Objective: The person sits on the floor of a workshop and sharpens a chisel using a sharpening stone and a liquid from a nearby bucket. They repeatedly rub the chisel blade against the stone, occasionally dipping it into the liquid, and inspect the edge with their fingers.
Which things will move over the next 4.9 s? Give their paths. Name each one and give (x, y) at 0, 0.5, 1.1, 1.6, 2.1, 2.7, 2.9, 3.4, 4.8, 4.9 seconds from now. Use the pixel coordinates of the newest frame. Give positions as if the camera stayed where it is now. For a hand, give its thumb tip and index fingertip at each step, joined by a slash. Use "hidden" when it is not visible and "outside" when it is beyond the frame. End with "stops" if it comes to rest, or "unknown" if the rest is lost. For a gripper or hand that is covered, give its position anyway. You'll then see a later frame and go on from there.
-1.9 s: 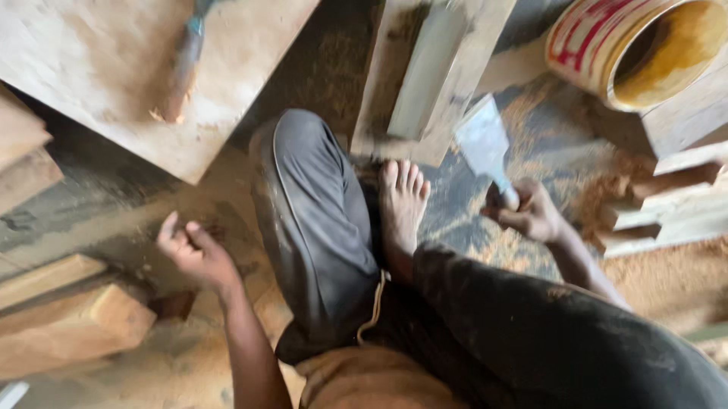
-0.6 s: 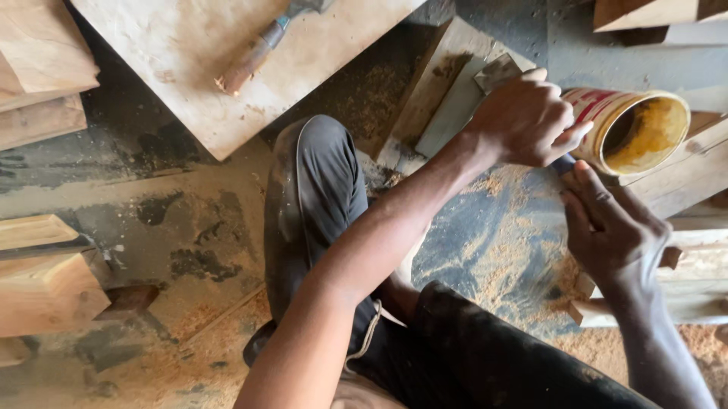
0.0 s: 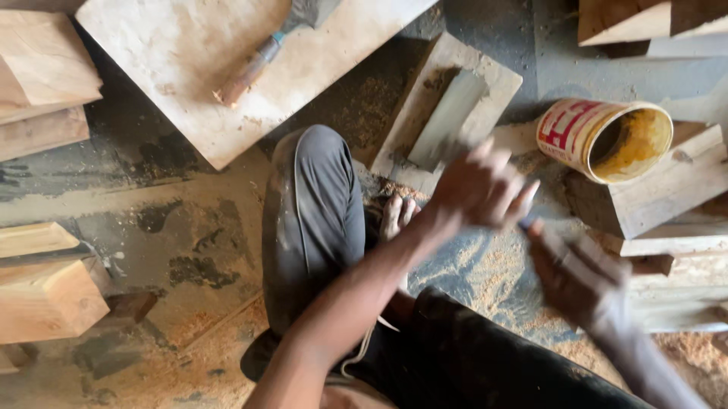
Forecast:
wide chisel with dark blue collar and wooden handle: (518, 216) (516, 226) (553, 178) (552, 171) (557, 172) (529, 232) (564, 168) (568, 152) (562, 160) (568, 156)
left hand: (549, 162)/(515, 170) (529, 197)/(494, 213) (567, 148)/(527, 161) (578, 145)/(537, 163) (581, 144)/(538, 161) (534, 210)/(501, 219) (571, 131)/(532, 145) (572, 127)/(531, 143) (576, 132)/(536, 147) (585, 122)/(543, 139)
right hand: (540, 246)/(536, 221) (530, 250)/(534, 225) (568, 223)/(568, 197) (571, 215)/(572, 193) (575, 219)/(580, 195) (546, 276)/(553, 244) (586, 228)/(602, 197) (583, 205)/(597, 174) (577, 208)/(584, 172) (584, 200)/(591, 175)

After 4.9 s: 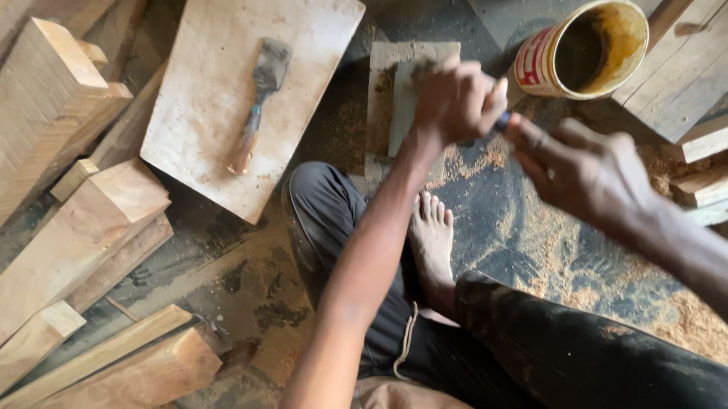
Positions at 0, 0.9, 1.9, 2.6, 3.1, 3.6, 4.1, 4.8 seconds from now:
wide chisel with dark blue collar and wooden handle: (495, 118) (490, 123) (484, 118) (488, 172) (486, 168) (491, 177) (499, 159) (494, 165)
left hand: (500, 82)/(477, 112) (496, 96)/(473, 122) (490, 88)/(469, 116) (485, 147)/(465, 166) (484, 142)/(464, 162) (488, 149)/(466, 168) (497, 131)/(473, 153) (491, 138)/(469, 160)
right hand: (525, 152)/(510, 127) (519, 160)/(505, 128) (513, 160)/(499, 126) (511, 216)/(500, 181) (513, 216)/(499, 183) (522, 222)/(503, 189) (526, 206)/(510, 171) (519, 206)/(505, 169)

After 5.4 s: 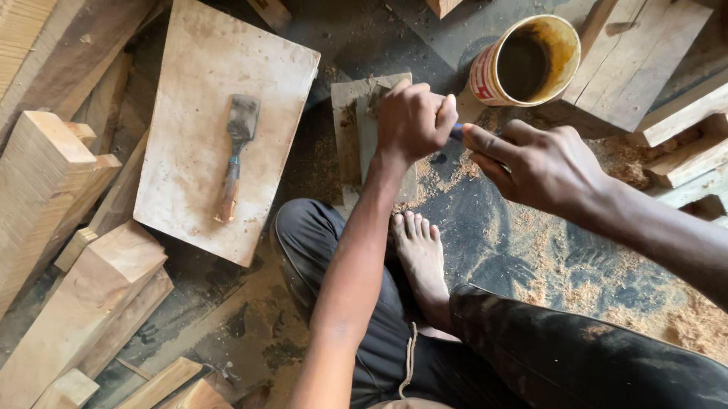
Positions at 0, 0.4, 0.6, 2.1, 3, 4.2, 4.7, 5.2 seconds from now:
wide chisel with dark blue collar and wooden handle: (450, 128) (455, 141) (453, 155) (458, 157) (452, 103) (475, 226) (474, 213) (472, 212)
left hand: (451, 104)/(435, 132) (453, 118)/(437, 141) (451, 125)/(437, 151) (428, 191)/(383, 145) (417, 146)/(371, 87) (413, 238)/(388, 203) (477, 199)/(446, 159) (478, 200)/(448, 157)
right hand: (480, 167)/(463, 138) (483, 184)/(464, 152) (481, 190)/(462, 160) (410, 172)/(401, 130) (401, 116)/(387, 68) (485, 228)/(433, 207) (480, 211)/(440, 191) (478, 210)/(437, 195)

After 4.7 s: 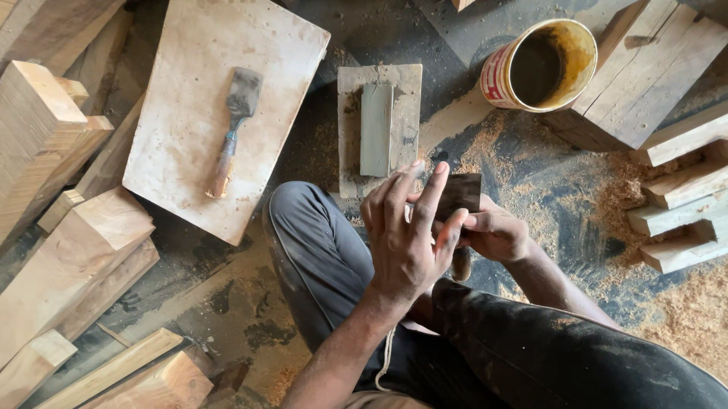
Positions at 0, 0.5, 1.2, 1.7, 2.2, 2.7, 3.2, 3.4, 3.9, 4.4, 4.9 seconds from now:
wide chisel with dark blue collar and wooden handle: (461, 223) (460, 221) (454, 227) (455, 228) (456, 229) (467, 219) (496, 209) (499, 213) (494, 214) (483, 230) (489, 238)
left hand: (465, 211)/(439, 169) (467, 212)/(441, 166) (468, 224)/(457, 183) (459, 222)/(445, 181) (442, 220)/(423, 179) (434, 219)/(411, 177) (439, 203)/(436, 202) (430, 192)/(431, 206) (423, 194)/(427, 205) (453, 230)/(441, 226) (441, 221)/(439, 229)
right hand: (467, 222)/(430, 197) (465, 221)/(426, 201) (445, 226)/(415, 202) (448, 228)/(422, 217) (447, 232)/(424, 210) (470, 228)/(432, 191) (450, 219)/(483, 164) (449, 222)/(483, 169) (447, 223)/(481, 170) (447, 250)/(475, 196) (478, 253)/(479, 239)

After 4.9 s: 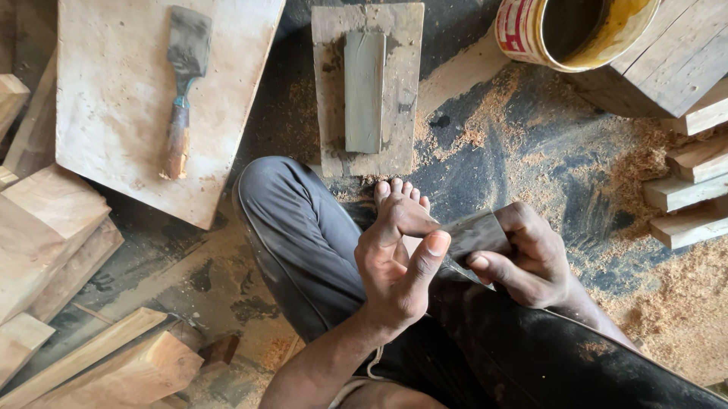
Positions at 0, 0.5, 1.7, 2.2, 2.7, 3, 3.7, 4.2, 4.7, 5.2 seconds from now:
wide chisel with dark blue collar and wooden handle: (495, 243) (503, 246) (474, 172) (635, 90) (686, 68) (510, 172) (459, 178) (466, 158) (477, 155) (483, 171)
left hand: (442, 238)/(438, 240) (464, 251)/(452, 248) (409, 172)/(396, 133) (423, 210)/(413, 171) (450, 217)/(434, 209) (453, 211)/(457, 187) (420, 193)/(384, 137) (407, 175)/(390, 104) (411, 190)/(392, 120) (414, 171)/(401, 91)
right hand: (482, 261)/(483, 242) (499, 258)/(492, 244) (483, 181)/(435, 144) (637, 99)/(607, 65) (674, 85)/(659, 57) (525, 159)/(510, 176) (466, 188)/(433, 147) (478, 174)/(438, 134) (489, 168)/(448, 128) (490, 173)/(452, 132)

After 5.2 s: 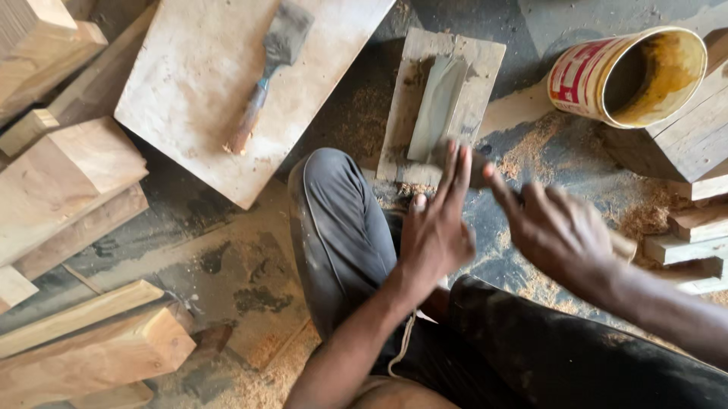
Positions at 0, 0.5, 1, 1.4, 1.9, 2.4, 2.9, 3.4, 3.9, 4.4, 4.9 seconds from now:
wide chisel with dark blue collar and wooden handle: (518, 201) (506, 195) (504, 205) (513, 157) (501, 175) (500, 182) (507, 197) (513, 205) (516, 209) (515, 205) (509, 211)
left hand: (451, 191)/(461, 116) (439, 211)/(446, 144) (439, 222)/(445, 157) (436, 175)/(445, 107) (431, 189)/(442, 125) (433, 194)/(444, 127) (441, 205)/(451, 137) (452, 212)/(457, 141) (460, 214)/(466, 140) (462, 209)/(468, 137) (452, 217)/(455, 149)
right hand: (520, 205)/(492, 162) (509, 205)/(481, 165) (503, 210)/(474, 169) (508, 176)/(484, 130) (503, 187)/(481, 143) (502, 193)/(480, 149) (502, 200)/(480, 155) (515, 207)/(489, 164) (518, 206)/(490, 162) (515, 201)/(495, 159) (497, 217)/(477, 171)

